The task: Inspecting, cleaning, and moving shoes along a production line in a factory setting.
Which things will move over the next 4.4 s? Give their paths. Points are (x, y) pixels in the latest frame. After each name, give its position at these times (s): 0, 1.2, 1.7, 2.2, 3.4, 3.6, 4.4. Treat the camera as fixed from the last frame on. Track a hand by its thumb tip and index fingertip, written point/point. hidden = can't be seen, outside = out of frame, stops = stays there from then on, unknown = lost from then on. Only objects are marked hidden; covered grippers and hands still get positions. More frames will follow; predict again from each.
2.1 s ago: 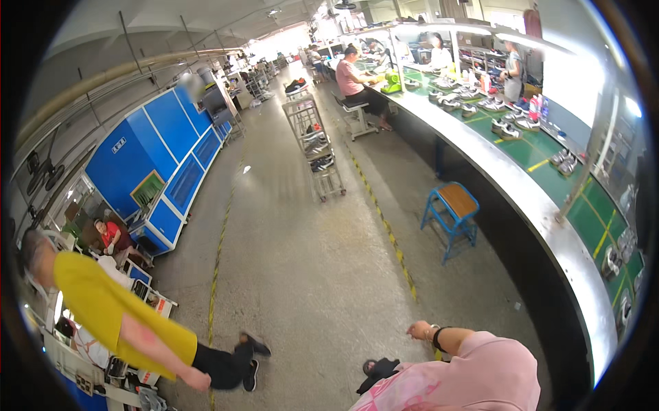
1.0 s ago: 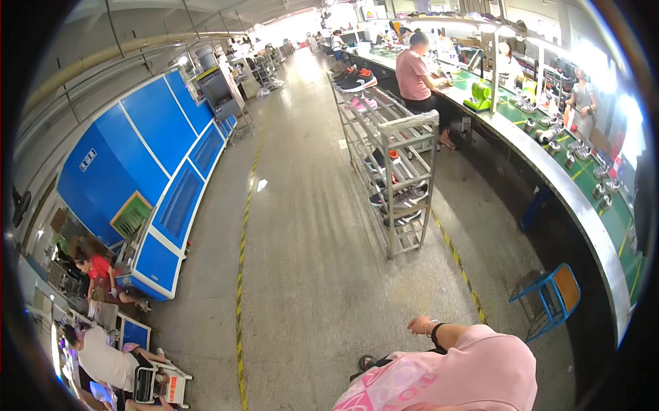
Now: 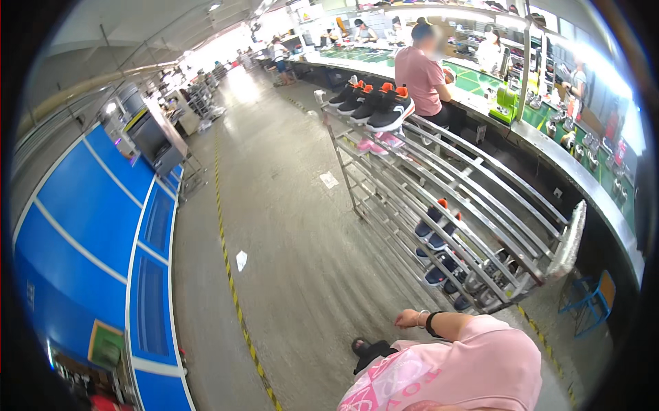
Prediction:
small pair of black and orange sneakers: (351, 97) (357, 101) (362, 112) (362, 103) hidden hidden (531, 409)
large black and orange sneaker, left foot: (392, 111) (393, 117) (404, 142) (397, 158) outside outside hidden
large black and orange sneaker, right foot: (372, 105) (372, 105) (378, 114) (413, 114) hidden hidden hidden
left hand: (346, 390)/(350, 391) (355, 89)/(352, 85) (370, 101)/(368, 98) (365, 91)/(366, 91) unknown
right hand: (397, 325)/(396, 325) (400, 91)/(395, 87) (401, 104)/(399, 104) (423, 143)/(425, 139) outside outside unknown

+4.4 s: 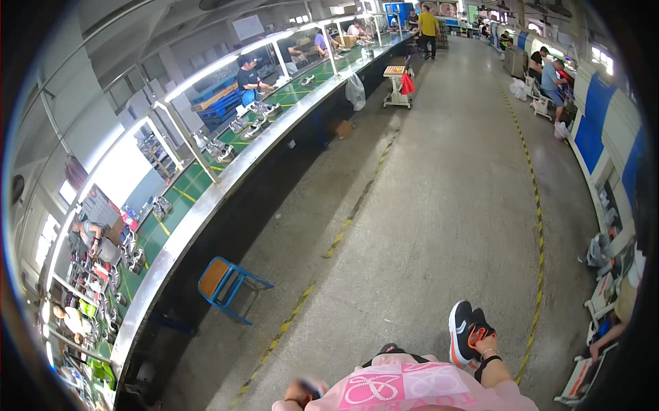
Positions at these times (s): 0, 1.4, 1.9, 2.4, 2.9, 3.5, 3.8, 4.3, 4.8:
small pair of black and orange sneakers: (312, 388) (356, 150) (361, 145) (359, 95) (359, 64) (346, 73) stops
large black and orange sneaker, left foot: (461, 334) (448, 162) (421, 118) (406, 94) (374, 70) (351, 66) stops
large black and orange sneaker, right foot: (481, 329) (463, 172) (433, 121) (415, 95) (376, 67) (354, 64) (356, 69) (357, 70) (352, 64)
left hand: (310, 393)/(303, 384) (352, 145)/(351, 146) (357, 139)/(354, 143) (354, 92)/(354, 92) (355, 63)/(356, 60) (351, 71)/(352, 71) stops
right hand: (478, 342)/(481, 341) (452, 165)/(459, 169) (431, 119)/(435, 121) (413, 94)/(415, 95) (381, 67)/(383, 68) (359, 64)/(359, 65) (362, 66)/(360, 66) (361, 67)/(359, 69) (356, 62)/(354, 64)

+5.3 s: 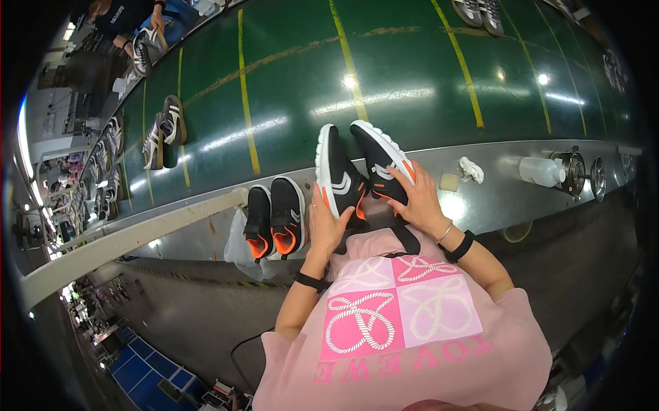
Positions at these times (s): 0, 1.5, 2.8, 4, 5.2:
large black and orange sneaker, left foot: (338, 175) (324, 168) stops
left hand: (350, 207)/(314, 182) (355, 204)/(361, 200) (371, 211)/(373, 207) (378, 210)/(378, 210) (363, 189)/(362, 189)
right hand: (395, 199)/(395, 165) (403, 173)/(399, 150) (399, 183)/(395, 174) (407, 172)/(406, 165) (569, 191)/(570, 190)

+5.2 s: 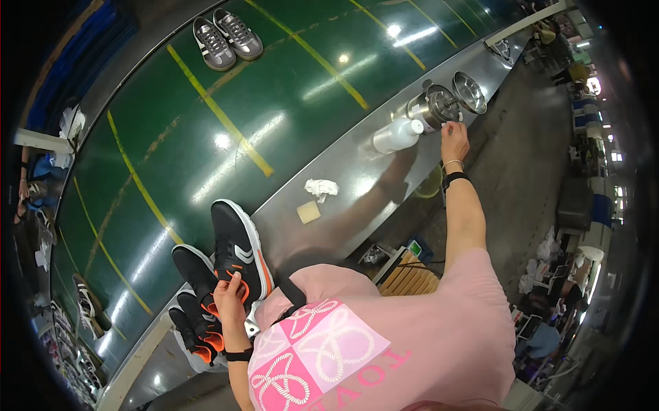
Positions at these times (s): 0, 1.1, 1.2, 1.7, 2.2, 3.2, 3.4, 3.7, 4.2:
white cloth: (321, 189) (330, 190) (332, 193) (344, 192) (391, 184) (413, 139) (413, 138) (420, 158) (397, 155)
white plastic bottle: (396, 136) (396, 136) (396, 136) (396, 136) (396, 136) (397, 136) (397, 134) (393, 131) (407, 116)
right hand: (447, 126)/(448, 123) (339, 190)/(340, 191) (344, 189)/(345, 190) (369, 168)/(369, 168) (407, 145)/(406, 142) (404, 131)/(419, 121) (403, 130)/(418, 122) (429, 129)/(437, 131) (422, 132)/(416, 127)

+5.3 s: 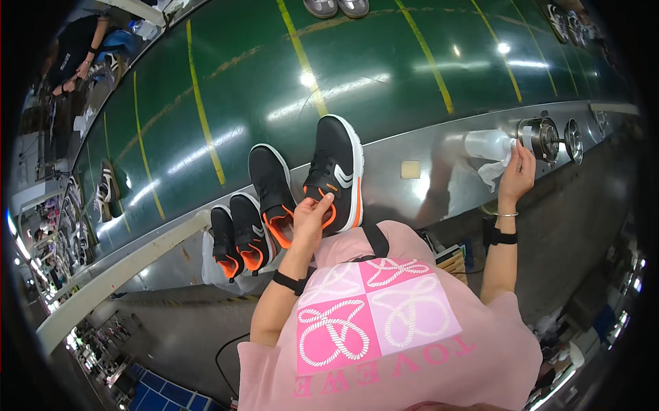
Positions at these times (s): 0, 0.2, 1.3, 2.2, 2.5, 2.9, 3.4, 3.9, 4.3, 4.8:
white cloth: (494, 171) (437, 150) (405, 151) (403, 152) (403, 151) (405, 152) (407, 152) (406, 151) (408, 152) (412, 152)
left hand: (328, 195)/(326, 196) (334, 198)/(334, 195) (339, 199)/(340, 196) (339, 200)/(339, 195) stops
right hand: (515, 146)/(517, 138) (440, 155)/(442, 148) (346, 175)/(343, 170) (347, 173)/(344, 168) (344, 173)/(342, 170) (363, 162)/(364, 159) (366, 166)/(366, 161) (346, 174)/(343, 170) (347, 175)/(344, 171) (422, 149)/(422, 146)

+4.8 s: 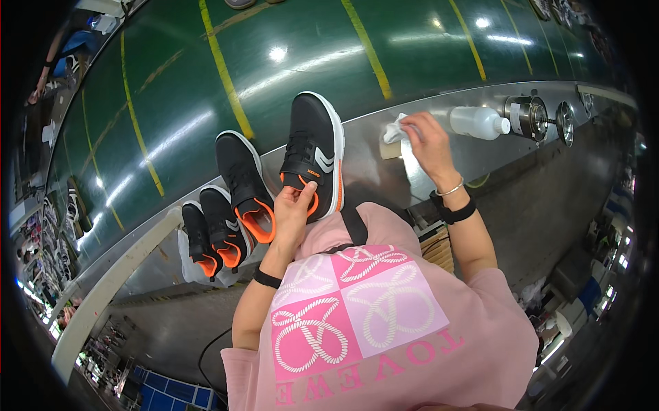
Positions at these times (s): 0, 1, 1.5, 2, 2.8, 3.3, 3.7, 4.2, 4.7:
white cloth: (395, 130) (417, 139) stops
beige rubber cleaning block: (389, 149) (348, 155) (328, 159) (338, 164) (330, 163) (353, 166) (339, 156) (342, 166) (338, 160)
right hand: (407, 127)/(407, 123) (386, 159)/(385, 143) (320, 161)/(332, 151) (327, 162)/(340, 157) (325, 165)/(337, 154) (342, 167)/(354, 158) (333, 155)/(343, 150) (330, 161)/(342, 157) (334, 156)/(347, 152)

